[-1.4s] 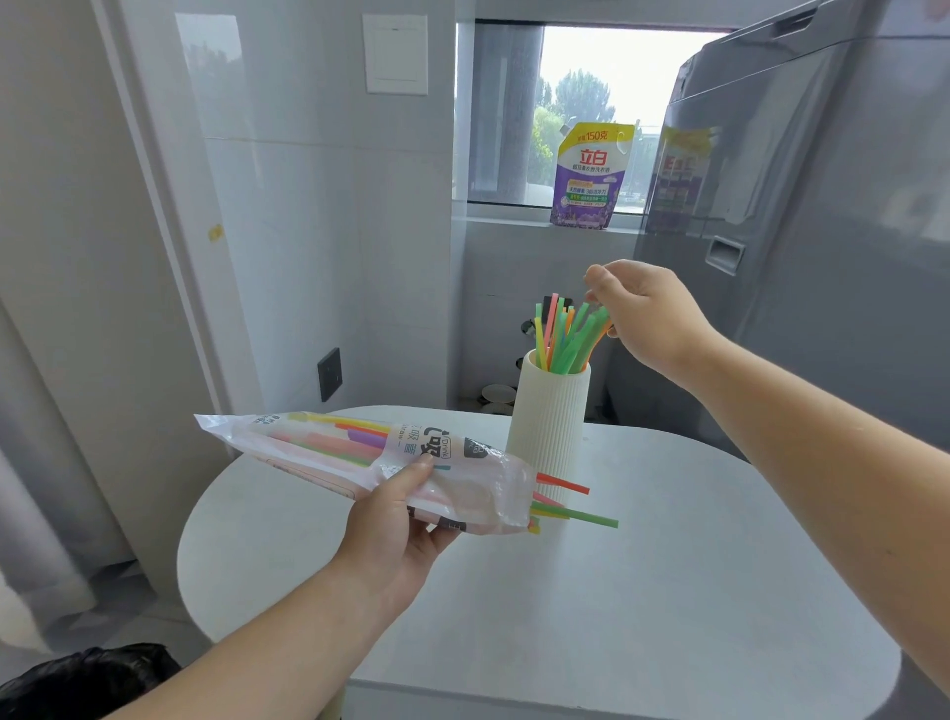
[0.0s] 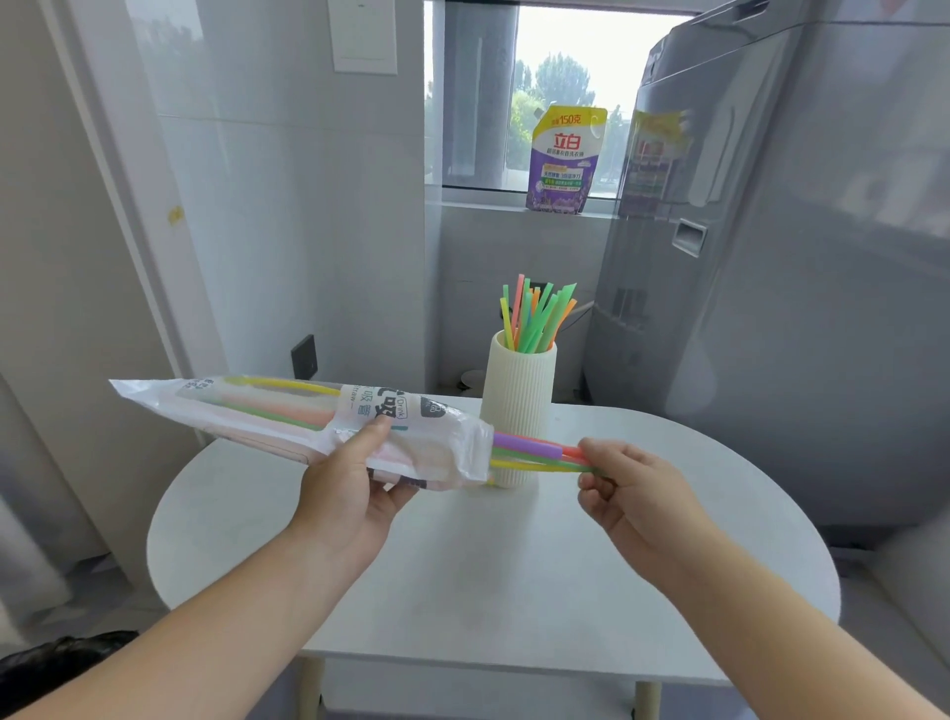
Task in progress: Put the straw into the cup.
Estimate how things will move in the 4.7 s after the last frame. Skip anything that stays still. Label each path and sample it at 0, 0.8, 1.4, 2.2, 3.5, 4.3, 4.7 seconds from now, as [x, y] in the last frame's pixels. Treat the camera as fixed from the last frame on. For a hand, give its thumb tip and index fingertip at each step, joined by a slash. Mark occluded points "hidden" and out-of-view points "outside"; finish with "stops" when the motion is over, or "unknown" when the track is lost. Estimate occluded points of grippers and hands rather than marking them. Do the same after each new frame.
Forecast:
clear plastic straw bag: [319, 426] [346, 440] [344, 439] [304, 440] [331, 442] [340, 443] [342, 443]
bunch of purple, yellow, red and green straws: [438, 438] [505, 430] [520, 424] [614, 373] [624, 248] [557, 279] [531, 320]
left hand: [395, 419]/[386, 403] [412, 427]/[408, 414] [410, 426]/[408, 410] [373, 426]/[372, 419] [393, 433]/[393, 421] [400, 438]/[400, 422] [402, 439]/[402, 422]
right hand: [577, 443]/[574, 453] [546, 403]/[537, 414] [545, 401]/[535, 399] [611, 343]/[613, 357] [603, 218]/[629, 226] [514, 285]/[558, 294] [515, 250]/[589, 166]

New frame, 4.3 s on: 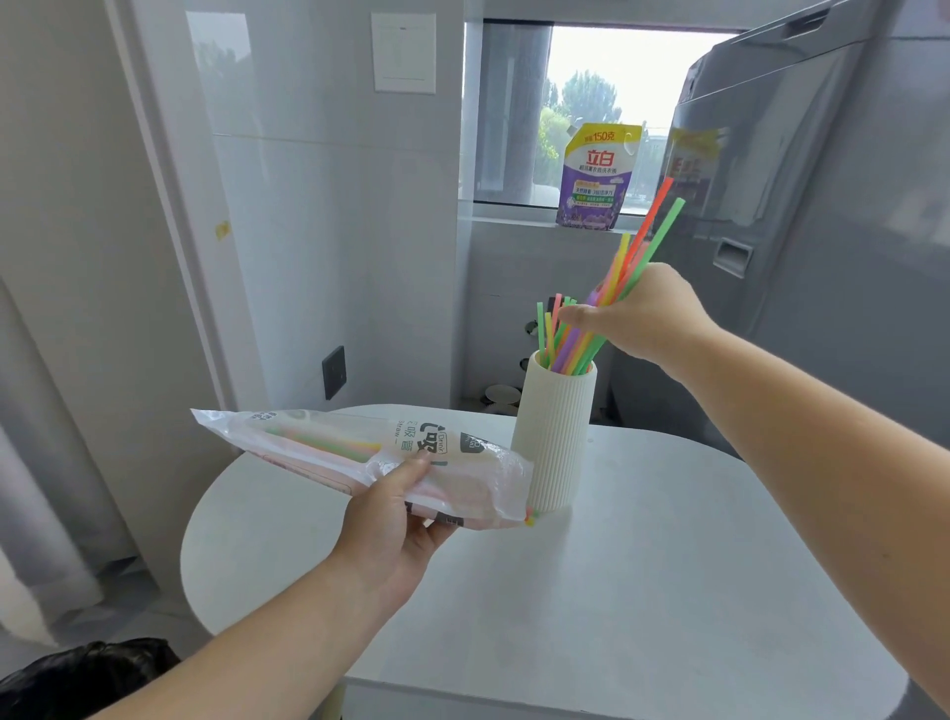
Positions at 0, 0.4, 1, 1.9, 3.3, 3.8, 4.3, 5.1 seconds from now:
bunch of purple, yellow, red and green straws: [606, 301] [577, 343] [577, 343] [577, 343] hidden hidden hidden hidden
bunch of pink, green and orange straws: hidden hidden hidden [424, 464] [469, 468] [507, 475] [516, 468] [543, 451]
right hand: [556, 305]/[601, 315] [559, 270]/[639, 185] [608, 317]/[604, 335] [553, 474]/[536, 516] [558, 468]/[553, 488] [599, 444]/[582, 472] [603, 449]/[620, 476] [579, 420]/[564, 429]

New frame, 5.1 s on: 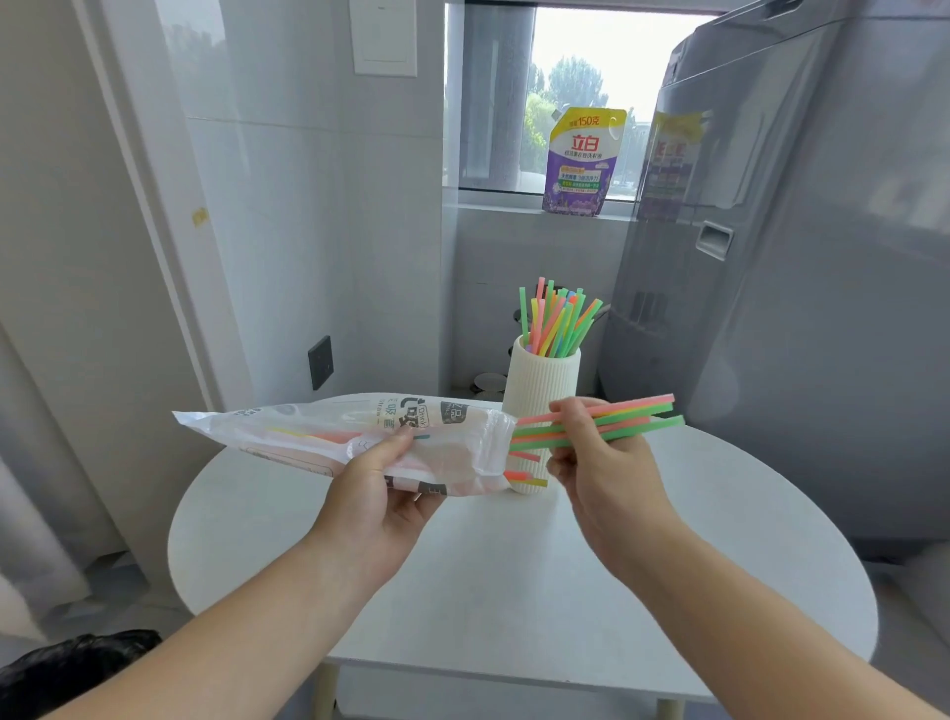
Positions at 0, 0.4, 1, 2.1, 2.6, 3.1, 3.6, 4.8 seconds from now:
clear plastic straw bag: [356, 439] [332, 441] [344, 442] [354, 441] [357, 443] [360, 445] [364, 444] [362, 435]
bunch of pink, green and orange straws: [527, 432] [643, 362] [705, 232] [656, 226] [618, 223] [582, 282] [562, 317] [560, 326]
left hand: [423, 432]/[422, 421] [401, 430]/[397, 420] [409, 435]/[404, 419] [415, 440]/[415, 423] [418, 442]/[419, 426] [420, 443]/[420, 425] [424, 444]/[422, 425] [429, 438]/[431, 421]
right hand: [562, 401]/[547, 410] [661, 315]/[643, 342] [715, 173]/[713, 216] [651, 167]/[660, 195] [604, 177]/[614, 202] [555, 269]/[588, 303] [563, 219]/[564, 191] [567, 389]/[546, 414]

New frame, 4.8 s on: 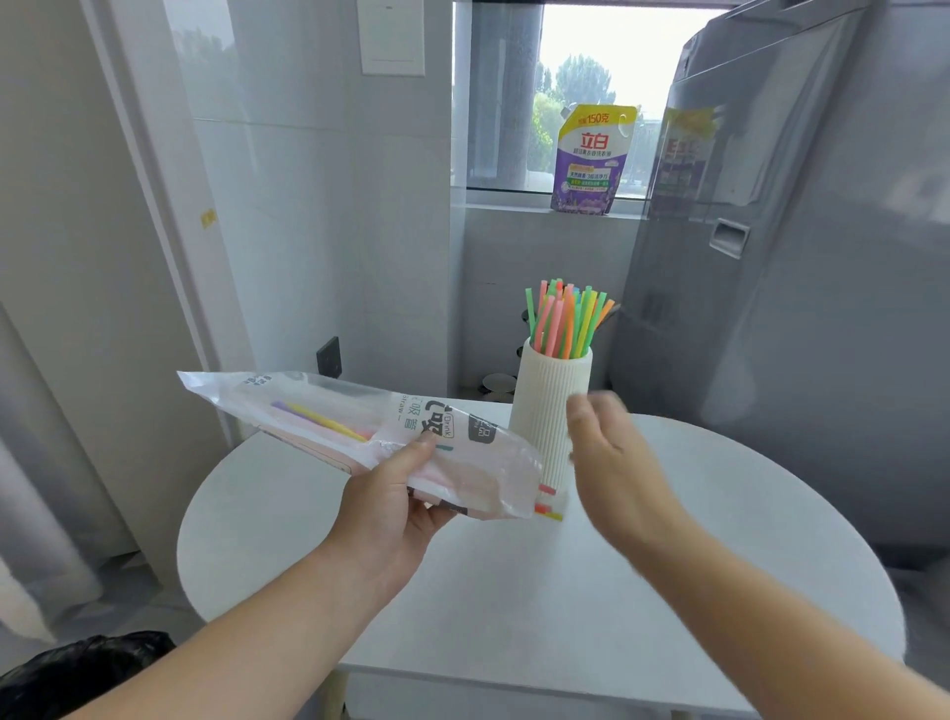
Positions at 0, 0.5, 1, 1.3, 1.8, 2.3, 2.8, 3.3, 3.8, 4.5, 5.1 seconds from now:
clear plastic straw bag: [371, 438] [385, 401] [376, 445] [373, 445] [371, 444] [366, 443] [384, 445] [344, 445] [360, 446] [369, 447] [373, 448]
bunch of pink and yellow straws: [416, 460] [437, 446] [447, 453] [452, 455] [478, 452] [527, 437] [543, 437] [669, 357] [747, 228] [671, 211] [604, 282]
left hand: [439, 441]/[441, 424] [473, 445]/[474, 418] [442, 440]/[445, 426] [439, 437]/[441, 423] [438, 436]/[440, 419] [434, 432]/[436, 418] [451, 437]/[454, 421] [416, 429]/[421, 420] [428, 438]/[430, 423] [434, 441]/[432, 423] [438, 443]/[437, 426]
right hand: [580, 391]/[558, 417] [558, 490]/[523, 508] [566, 444]/[560, 467] [556, 464]/[554, 464] [568, 459]/[565, 462] [624, 434]/[609, 430] [594, 422]/[573, 419] [686, 333]/[665, 354] [748, 198]/[738, 208] [662, 181]/[658, 196] [591, 263]/[602, 285]

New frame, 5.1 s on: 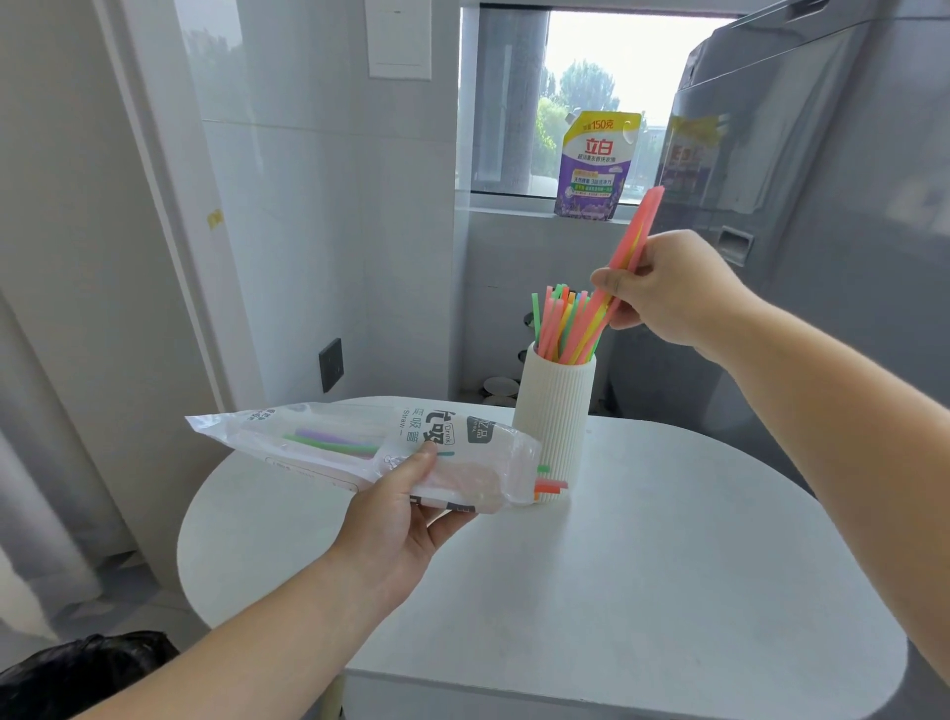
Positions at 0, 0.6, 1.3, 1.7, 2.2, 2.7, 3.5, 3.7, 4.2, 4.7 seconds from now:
clear plastic straw bag: [376, 451] [377, 451] [384, 433] [370, 420] [365, 434] [360, 419] [366, 443] [367, 445] [340, 447] [355, 447]
bunch of pink and yellow straws: [609, 290] [582, 332] [582, 332] [582, 332] [582, 332] [582, 332] [582, 332] [582, 332] hidden hidden
bunch of green, pink and red straws: [423, 465] [425, 466] [425, 461] [406, 446] [413, 456] [404, 443] [517, 459] [523, 454] [732, 291] [708, 251]
bunch of purple and orange straws: hidden hidden [410, 446] [399, 431] [412, 445] [408, 437] [412, 446] [411, 447] [389, 451] [402, 454]
left hand: [440, 447]/[440, 430] [442, 447]/[441, 432] [459, 445]/[454, 422] [460, 444]/[447, 412] [444, 442]/[440, 421] [446, 434]/[439, 408] [443, 435]/[439, 416] [441, 436]/[442, 421] [413, 440]/[414, 426] [425, 440]/[424, 424]
right hand: [596, 270]/[607, 292] [577, 298]/[579, 266] [573, 464]/[544, 510] [548, 502]/[547, 519] [546, 470]/[543, 498] [547, 482]/[545, 502] [570, 441]/[551, 456] [568, 432]/[553, 448] [740, 255]/[730, 278] [692, 222]/[688, 223]

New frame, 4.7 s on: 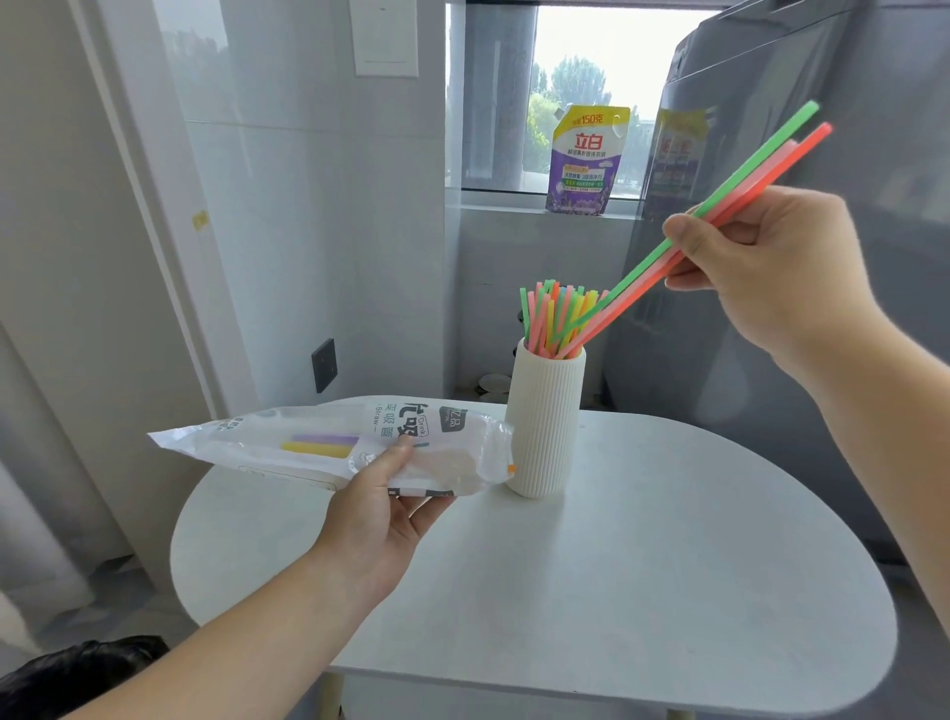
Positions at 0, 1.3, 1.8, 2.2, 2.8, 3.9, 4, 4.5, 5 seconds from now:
clear plastic straw bag: [346, 447] [364, 445] [372, 438] [370, 410] [359, 403] [322, 443] [317, 442] [334, 444] [341, 443]
bunch of green, pink and red straws: [690, 242] [587, 272] [561, 324] [561, 324] hidden hidden hidden hidden hidden
bunch of purple and orange straws: [393, 453] [407, 455] [397, 446] [393, 427] [450, 473] [627, 360] [655, 327] [699, 236] [659, 248]
left hand: [417, 438]/[416, 422] [431, 445]/[428, 426] [445, 444]/[443, 421] [462, 443]/[462, 415] [438, 442]/[437, 417] [399, 437]/[397, 424] [395, 438]/[394, 424] [408, 442]/[405, 425] [414, 441]/[412, 426]
right hand: [675, 214]/[672, 215] [556, 259]/[621, 149] [563, 283]/[564, 246] [590, 454]/[533, 486] [534, 500]/[523, 509] [658, 329]/[641, 348] [698, 284]/[680, 306] [723, 189]/[714, 200] [655, 223]/[652, 232]

